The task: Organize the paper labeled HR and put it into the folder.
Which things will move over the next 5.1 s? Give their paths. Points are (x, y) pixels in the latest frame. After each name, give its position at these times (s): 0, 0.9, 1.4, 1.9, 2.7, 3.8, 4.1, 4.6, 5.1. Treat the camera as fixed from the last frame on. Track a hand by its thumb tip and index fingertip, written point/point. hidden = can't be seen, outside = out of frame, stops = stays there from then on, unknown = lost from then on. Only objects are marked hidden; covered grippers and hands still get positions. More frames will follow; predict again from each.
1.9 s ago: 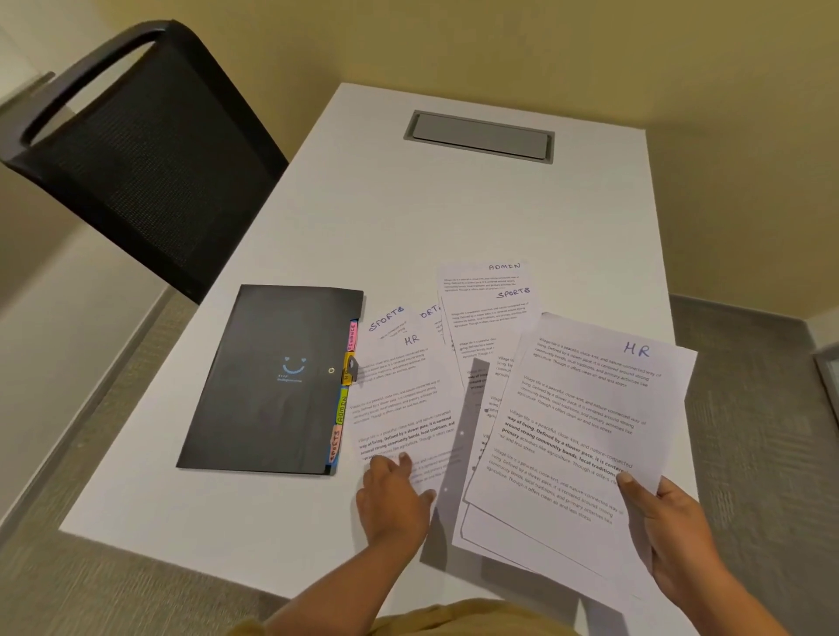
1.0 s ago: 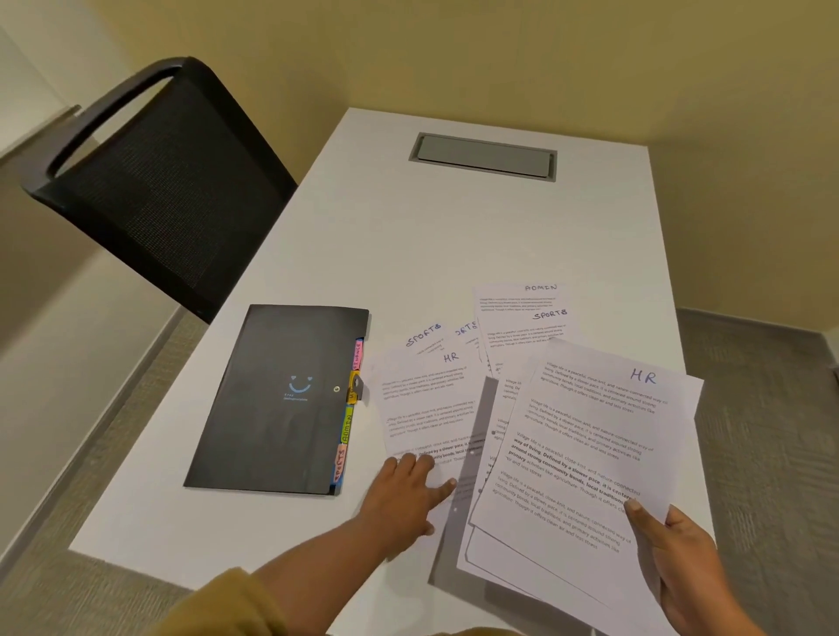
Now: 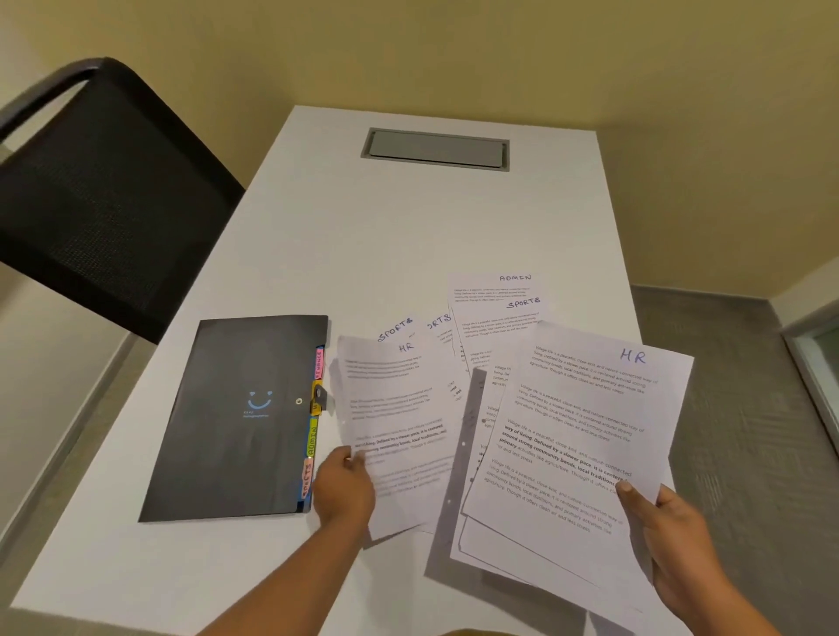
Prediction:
stack of papers labeled HR: (574, 459) (499, 444) (483, 462) (494, 451) (492, 467) (491, 487) (479, 495) (473, 487) (446, 466)
single sheet labeled HR: (396, 430) (502, 453) (490, 469) (515, 451) (509, 467) (531, 487) (515, 495) (504, 486) (459, 465)
left hand: (355, 450)/(357, 454) (420, 425)/(417, 422) (410, 431)/(418, 421) (404, 425)/(415, 419) (403, 429)/(418, 424) (357, 466)/(355, 455) (383, 484)/(361, 474) (365, 489)/(358, 467) (372, 457)/(382, 442)
right hand: (620, 487)/(609, 470) (551, 466)/(540, 476) (550, 452)/(537, 447) (565, 466)/(551, 450) (550, 476)/(542, 465) (581, 496)/(575, 489) (564, 500)/(559, 494) (548, 488)/(540, 481) (494, 462)/(486, 441)

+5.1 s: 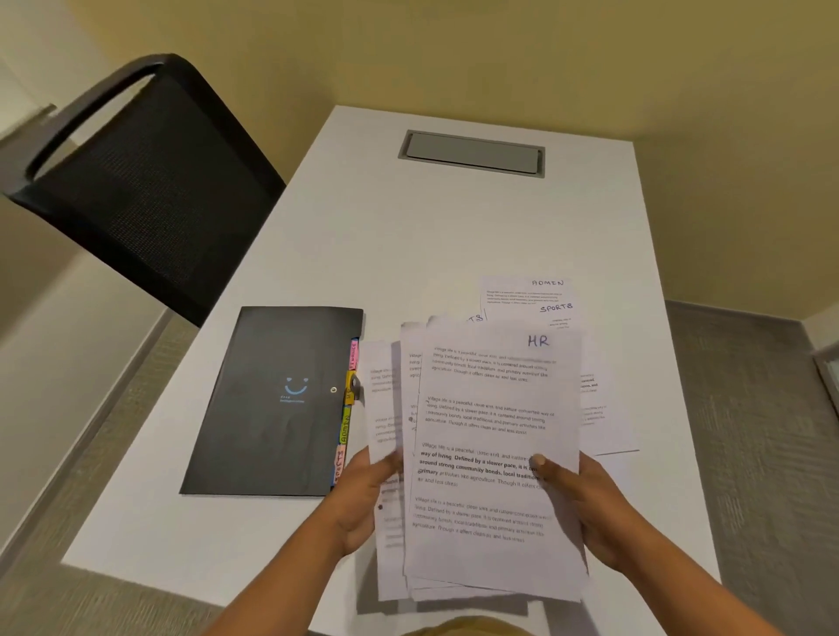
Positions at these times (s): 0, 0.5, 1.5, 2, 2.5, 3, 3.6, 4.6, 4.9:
black expanding folder with smiley: (277, 397) (277, 397) (277, 397) (277, 397) (277, 397) (270, 397) (257, 393) stops
stack of papers labeled HR: (482, 459) (515, 411) (506, 425) (483, 420) (459, 440) (491, 467) (481, 462) (492, 465) (453, 405)
left hand: (411, 445)/(419, 433) (463, 402)/(460, 383) (466, 407)/(461, 388) (443, 410)/(433, 398) (417, 398)/(410, 381) (340, 470)/(300, 436) (297, 487)/(303, 436) (280, 461)/(273, 442) (241, 453)/(228, 477)
right hand: (532, 458)/(522, 438) (540, 423)/(542, 408) (534, 433)/(537, 421) (499, 451)/(499, 429) (494, 453)/(485, 451) (519, 487)/(523, 499) (508, 475)/(513, 485) (511, 465)/(522, 479) (481, 413)/(488, 406)

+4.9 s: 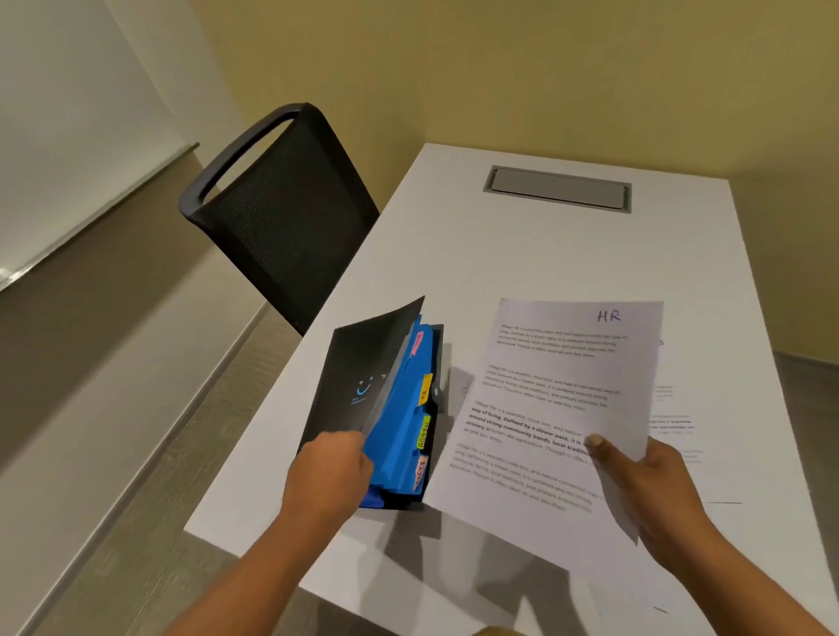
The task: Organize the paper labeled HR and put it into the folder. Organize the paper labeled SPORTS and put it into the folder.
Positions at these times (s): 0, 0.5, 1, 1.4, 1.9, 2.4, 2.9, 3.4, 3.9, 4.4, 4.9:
black expanding folder with smiley: (367, 400) (368, 408) (355, 410) (355, 412) (359, 410) (366, 414) (358, 419) stops
stack of papers labeled HR: (557, 426) (474, 371) (430, 408) (405, 407) (402, 421) (404, 427) hidden hidden hidden hidden hidden
sheet labeled SPORTS: (507, 397) (507, 397) (507, 397) (507, 397) (507, 397) (507, 397) (507, 397) (552, 431) (550, 418) (525, 400) (505, 398)
sheet labeled SPORTS: (679, 426) (679, 426) (679, 426) (679, 426) (679, 426) (679, 426) (679, 426) (649, 413) (651, 410) (637, 419) (654, 409)
left hand: (357, 447)/(351, 467) (361, 463)/(349, 486) (384, 467)/(372, 470) (372, 469)/(363, 471) (373, 464)/(363, 473) (387, 470)/(379, 462) (407, 510)/(403, 483) (527, 480)/(490, 467) (513, 418)/(505, 435) (471, 403)/(469, 397) (440, 400)/(443, 394)
right hand: (589, 436)/(592, 431) (509, 371)/(512, 365) (442, 403)/(447, 389) (405, 429)/(418, 414) (409, 418)/(416, 379) (408, 406)/(425, 390) (566, 488)/(568, 479) (633, 535)/(639, 463) (628, 538)/(617, 469) (680, 448)/(725, 453) (728, 427)/(724, 432)

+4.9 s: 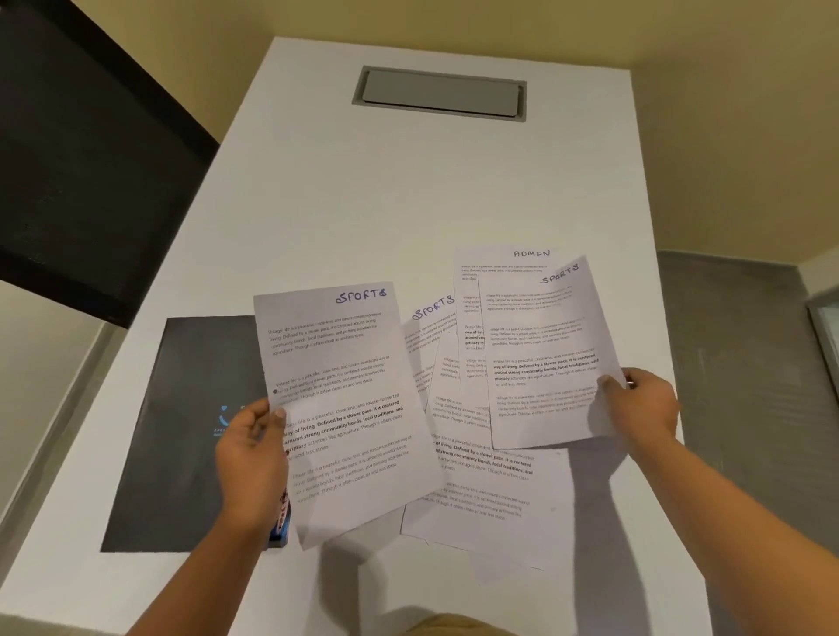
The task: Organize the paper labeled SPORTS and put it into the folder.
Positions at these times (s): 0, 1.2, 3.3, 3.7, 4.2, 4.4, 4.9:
sheet labeled SPORTS: (347, 407) (467, 528) hidden hidden hidden hidden hidden
sheet labeled SPORTS: (547, 354) (480, 497) (615, 451) (597, 440) (601, 449) (601, 450) (589, 448)
sheet labeled SPORTS: (439, 367) (439, 367) (466, 349) (461, 343) (433, 277) (421, 266) (401, 236)
left hand: (282, 410)/(286, 400) (391, 474)/(410, 479) (473, 370)/(456, 331) (433, 340)/(418, 324) (371, 250)/(379, 246) (352, 229)/(361, 225) (283, 187)/(295, 173)
right hand: (608, 376)/(605, 381) (530, 507)/(516, 494) (675, 486)/(652, 493) (637, 468)/(628, 453) (645, 480)/(635, 460) (647, 482)/(635, 461) (642, 487)/(629, 471)

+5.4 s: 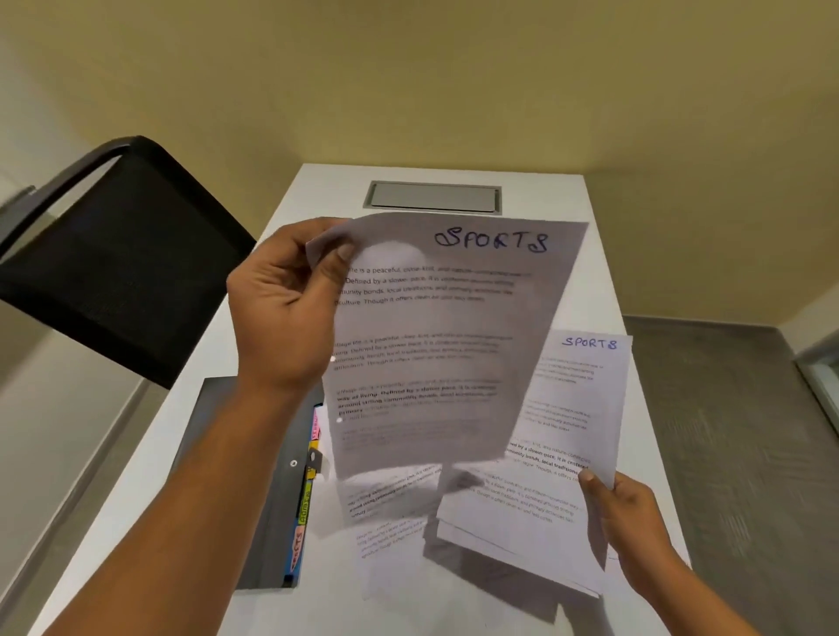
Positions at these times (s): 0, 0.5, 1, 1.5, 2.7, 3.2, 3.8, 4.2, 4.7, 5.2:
black expanding folder with smiley: (269, 479) (269, 479) (269, 479) (269, 479) (269, 479) (269, 479) (269, 479) (232, 474) (227, 478) (218, 475)
sheet labeled SPORTS: (551, 466) (585, 340) (550, 371) (497, 305) hidden hidden hidden hidden hidden hidden
sheet labeled SPORTS: (439, 344) (478, 453) (478, 488) (466, 450) (478, 415) (482, 412) (444, 476) (459, 502) (454, 511) (470, 497)
left hand: (351, 243)/(354, 225) (404, 306)/(413, 302) (400, 436)/(389, 414) (413, 467)/(405, 445) (440, 409)/(431, 388) (445, 410)/(433, 399) (377, 451)/(358, 424) (294, 567)/(249, 546) (271, 571)/(246, 523) (239, 582)/(242, 520)
right hand: (582, 470)/(569, 475) (529, 482)/(518, 494) (529, 491)/(510, 501) (508, 476)/(500, 460) (497, 434)/(506, 428) (485, 431)/(492, 422) (482, 476)/(487, 504) (499, 528)/(504, 557) (479, 529)/(486, 547) (496, 529)/(499, 553)

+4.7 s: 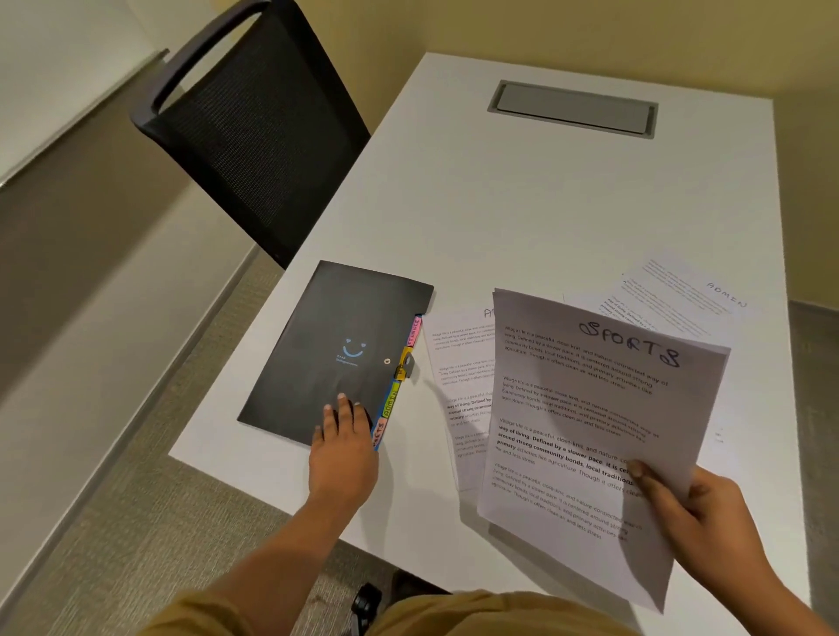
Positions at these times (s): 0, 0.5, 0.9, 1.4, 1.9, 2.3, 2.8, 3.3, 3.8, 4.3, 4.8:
black expanding folder with smiley: (338, 357) (335, 352) (338, 352) (337, 355) (349, 348) (358, 358) (361, 370) (357, 373) (353, 368) (351, 361) (349, 345)
sheet labeled SPORTS: (596, 433) (600, 425) (621, 435) (628, 430) (558, 342) (491, 323) (540, 354) (561, 392) (547, 356) (452, 339) (427, 350)
left hand: (372, 445)/(354, 400) (348, 445)/(353, 395) (372, 451)/(360, 398) (356, 447)/(363, 405) (338, 416)/(351, 371) (361, 457)/(367, 416) (368, 457)/(380, 426) (376, 479)/(383, 432) (348, 447)/(348, 449) (357, 455)/(346, 466) (357, 427)/(351, 437)
right hand: (631, 456)/(626, 475) (625, 462)/(627, 484) (650, 470)/(653, 498) (654, 470)/(660, 497) (593, 356)/(592, 357) (529, 324)/(524, 323) (572, 358)/(574, 357) (594, 400)/(592, 398) (574, 364)/(575, 358) (483, 344)/(489, 334) (456, 357)/(457, 340)

